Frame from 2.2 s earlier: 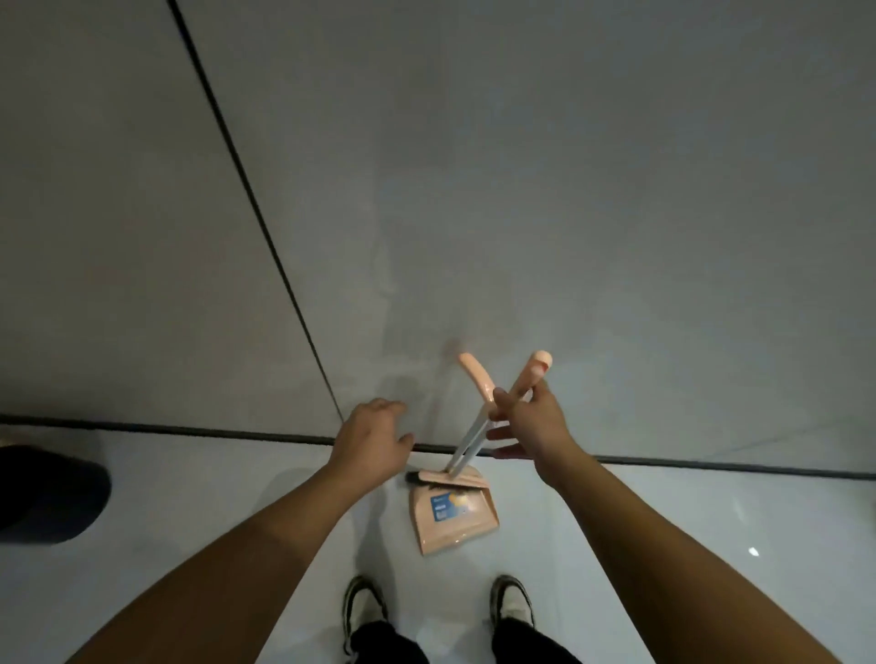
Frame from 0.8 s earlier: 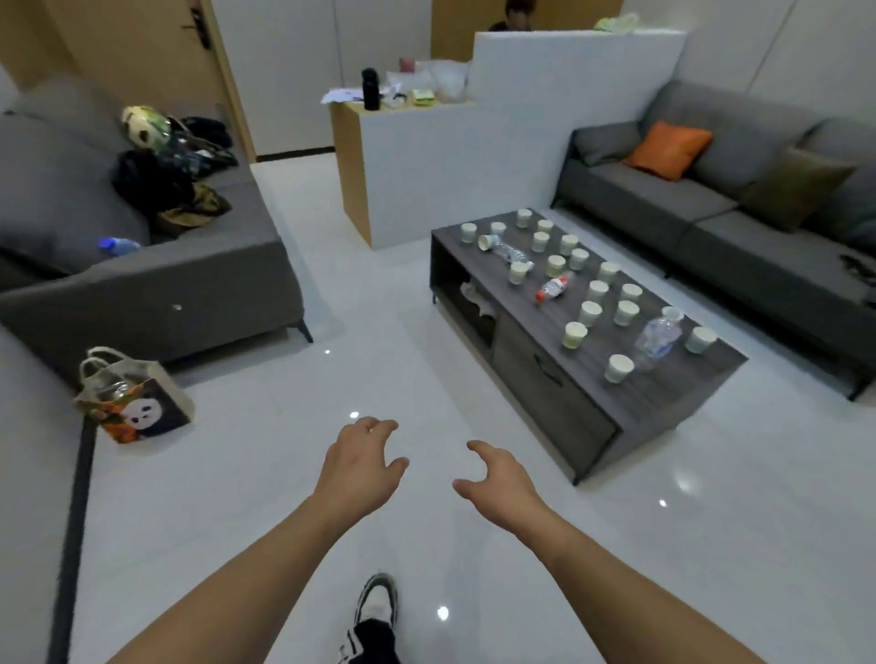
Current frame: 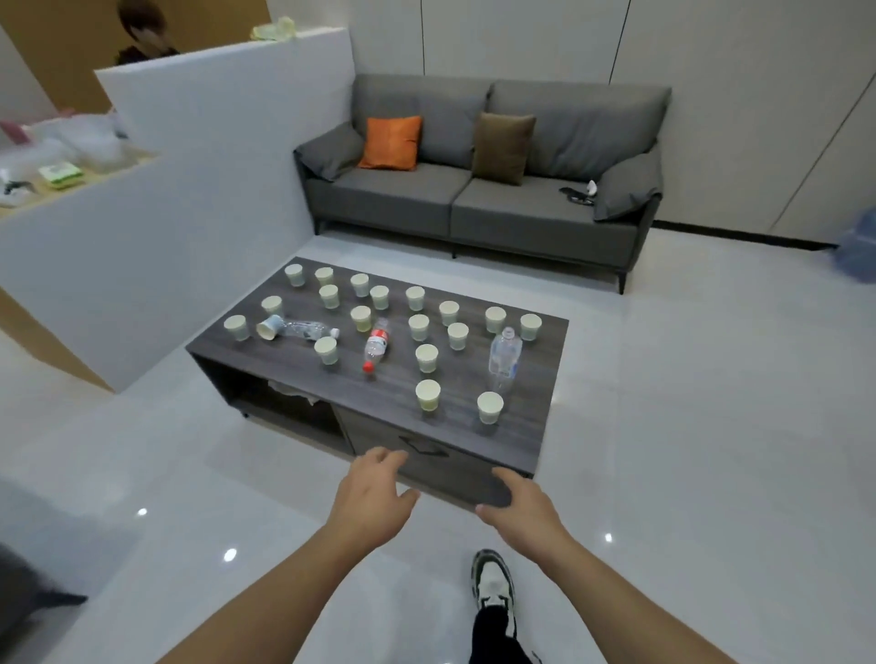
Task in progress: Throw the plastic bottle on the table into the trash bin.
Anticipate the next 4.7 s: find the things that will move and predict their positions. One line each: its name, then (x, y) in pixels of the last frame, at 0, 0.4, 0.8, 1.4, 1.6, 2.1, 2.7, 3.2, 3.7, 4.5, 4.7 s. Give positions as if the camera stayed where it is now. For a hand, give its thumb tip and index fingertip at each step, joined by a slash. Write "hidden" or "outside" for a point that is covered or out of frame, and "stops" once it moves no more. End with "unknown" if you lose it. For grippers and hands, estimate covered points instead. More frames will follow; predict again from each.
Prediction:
clear bottle with red label: (376, 346) (376, 346) (376, 346) (376, 346) (381, 343) (390, 343) (456, 281) outside hidden hidden hidden
clear bottle with white cap: (309, 330) (309, 330) (309, 330) (309, 330) (309, 327) (306, 324) (426, 243) (827, 481) hidden hidden hidden
left hand: (417, 484)/(403, 447) (420, 381)/(409, 364) (363, 348)/(354, 340) (313, 315)/(311, 314) (315, 318)/(317, 314) (313, 316)/(315, 304) (415, 246)/(418, 231) (797, 520)/(853, 460) unknown
right hand: (478, 504)/(495, 466) (464, 380)/(471, 368) (403, 351)/(410, 346) (354, 330)/(363, 332) (361, 330)/(381, 331) (363, 335)/(384, 338) (420, 277)/(448, 278) (726, 599)/outside unknown

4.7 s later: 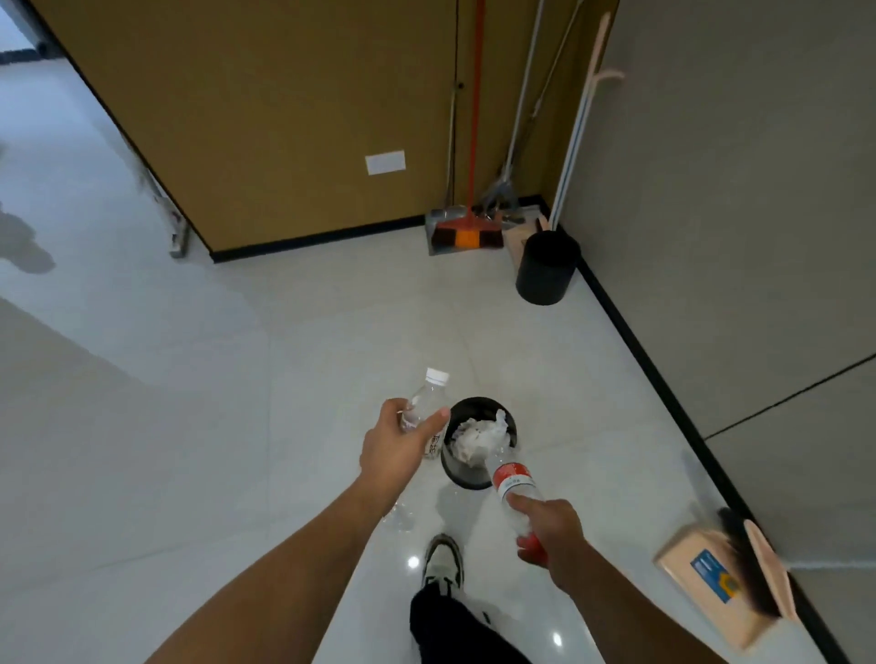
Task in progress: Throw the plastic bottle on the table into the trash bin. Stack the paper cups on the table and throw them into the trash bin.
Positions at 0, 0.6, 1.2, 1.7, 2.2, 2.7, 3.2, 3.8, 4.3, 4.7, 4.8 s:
clear bottle with red label: (515, 486) (501, 436) (474, 403) hidden hidden hidden hidden hidden hidden hidden hidden
clear bottle with white cap: (422, 424) (467, 397) (460, 388) hidden hidden hidden hidden hidden hidden hidden hidden
left hand: (445, 408)/(415, 405) (475, 412)/(463, 387) (447, 397)/(440, 379) (363, 373)/(348, 349) outside unknown
right hand: (505, 502)/(521, 513) (499, 442)/(515, 452) (463, 422)/(477, 421) (386, 390)/(400, 365) outside unknown

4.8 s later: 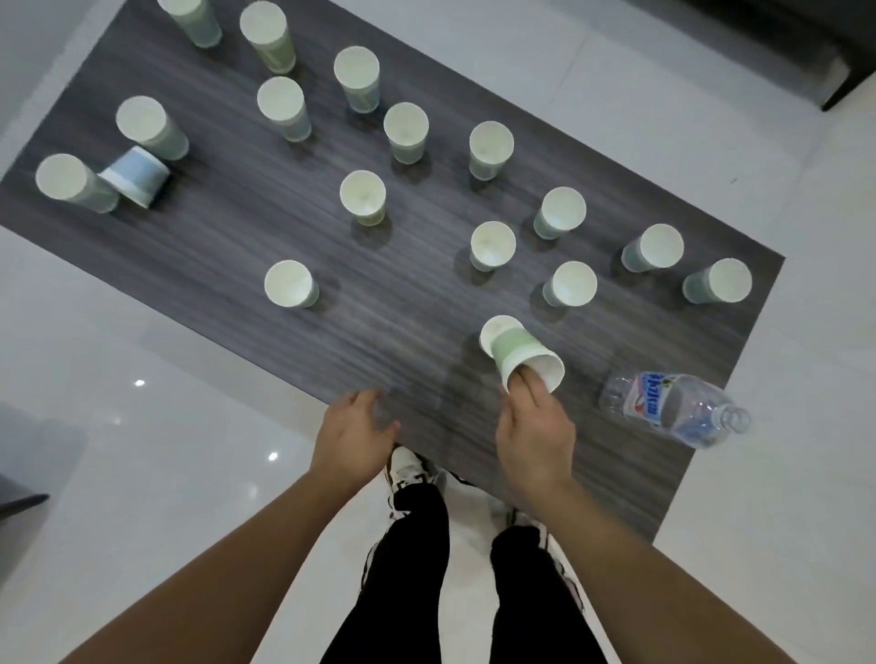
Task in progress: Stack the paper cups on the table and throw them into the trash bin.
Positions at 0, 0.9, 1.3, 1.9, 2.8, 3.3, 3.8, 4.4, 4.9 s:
blue and white paper cup: (531, 367) (498, 349) (495, 261) (497, 274) (489, 174) (373, 58) (370, 48) (370, 73) (299, 126)
blue and white paper cup: (500, 334) (483, 336) (493, 236) hidden hidden hidden hidden hidden hidden
blue and white paper cup: (290, 283) (333, 187) (361, 201) (364, 215) (386, 151) (254, 174) (231, 194) (230, 164) (236, 170)
green and white paper cup: (363, 197) (363, 197) (363, 197) (379, 222) hidden hidden hidden hidden hidden
blue and white paper cup: (405, 131) (405, 131) (405, 131) (405, 131) (384, 144) hidden hidden hidden hidden
left hand: (394, 419)/(379, 389) (351, 199)/(345, 211) (389, 219)/(367, 224) (383, 235)/(373, 231) (389, 165)/(382, 165) (255, 193)/(247, 191) (225, 217)/(216, 195) (226, 182)/(209, 137) (231, 187)/(216, 147)
right hand: (510, 404)/(506, 374) (487, 369)/(479, 357) (492, 304)/(488, 262) (490, 295)/(488, 273) (471, 176)/(476, 173) (344, 64)/(348, 62) (331, 49)/(345, 57) (336, 80)/(347, 83) (265, 128)/(278, 132)

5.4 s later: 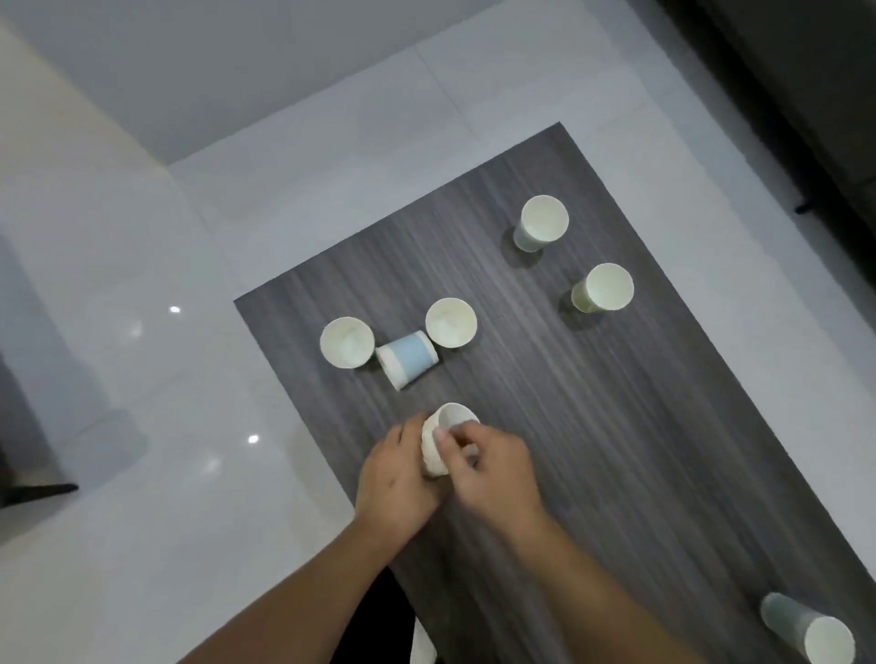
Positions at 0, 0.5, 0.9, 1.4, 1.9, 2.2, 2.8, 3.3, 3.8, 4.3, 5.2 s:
blue and white paper cup: (453, 431) (295, 452) (288, 399) (326, 357) (383, 311) (409, 304) (491, 322) hidden hidden hidden hidden
blue and white paper cup: (809, 630) (809, 630) (809, 630) (809, 630) (809, 630) (809, 630) (809, 630) (809, 630) (821, 634) outside outside
green and white paper cup: (602, 289) (602, 289) (602, 289) (602, 289) (602, 289) (602, 289) (584, 300) hidden hidden hidden hidden
blue and white paper cup: (541, 223) (541, 223) (541, 223) (541, 223) (541, 223) (523, 232) hidden hidden hidden hidden hidden
blue and white paper cup: (450, 323) (450, 323) (450, 323) (450, 323) (519, 226) hidden hidden hidden hidden hidden hidden
blue and white paper cup: (348, 342) (348, 342) (348, 342) (442, 304) hidden hidden hidden hidden hidden hidden hidden
blue and white paper cup: (407, 359) (399, 361) (348, 341) (461, 320) (527, 261) (537, 251) (599, 326) (602, 497) (723, 580) (770, 623) (804, 660)
left hand: (458, 460)/(437, 425) (309, 489)/(273, 448) (308, 428)/(269, 394) (346, 388)/(303, 348) (397, 345)/(363, 300) (422, 337)/(390, 291) (491, 359)/(477, 310) (567, 493)/(594, 446) (713, 653)/(713, 591) outside/(764, 642) outside/(806, 663)
right hand: (439, 429)/(451, 451) (404, 376)/(416, 385) (359, 361)/(362, 369) (453, 330)/(464, 315) (520, 265)/(514, 264) (529, 266)/(520, 269) (605, 322)/(594, 319) (597, 482)/(593, 475) outside/(799, 646) outside outside

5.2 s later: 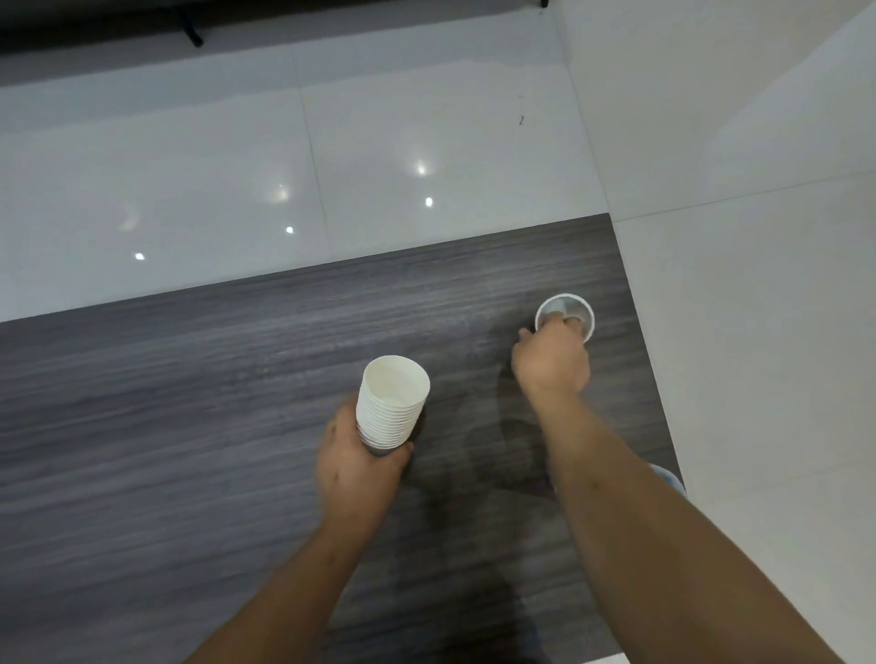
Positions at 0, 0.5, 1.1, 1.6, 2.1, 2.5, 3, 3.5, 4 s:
large clear bottle with blue label: (667, 479) (667, 479) (621, 524) outside outside outside outside outside outside
blue and white paper cup: (564, 319) (438, 448) (545, 537) hidden hidden hidden outside outside outside
left hand: (407, 447)/(370, 402) (404, 496)/(381, 453) outside/(476, 592) unknown
right hand: (534, 330)/(549, 330) (390, 500)/(416, 487) outside/(743, 581) unknown

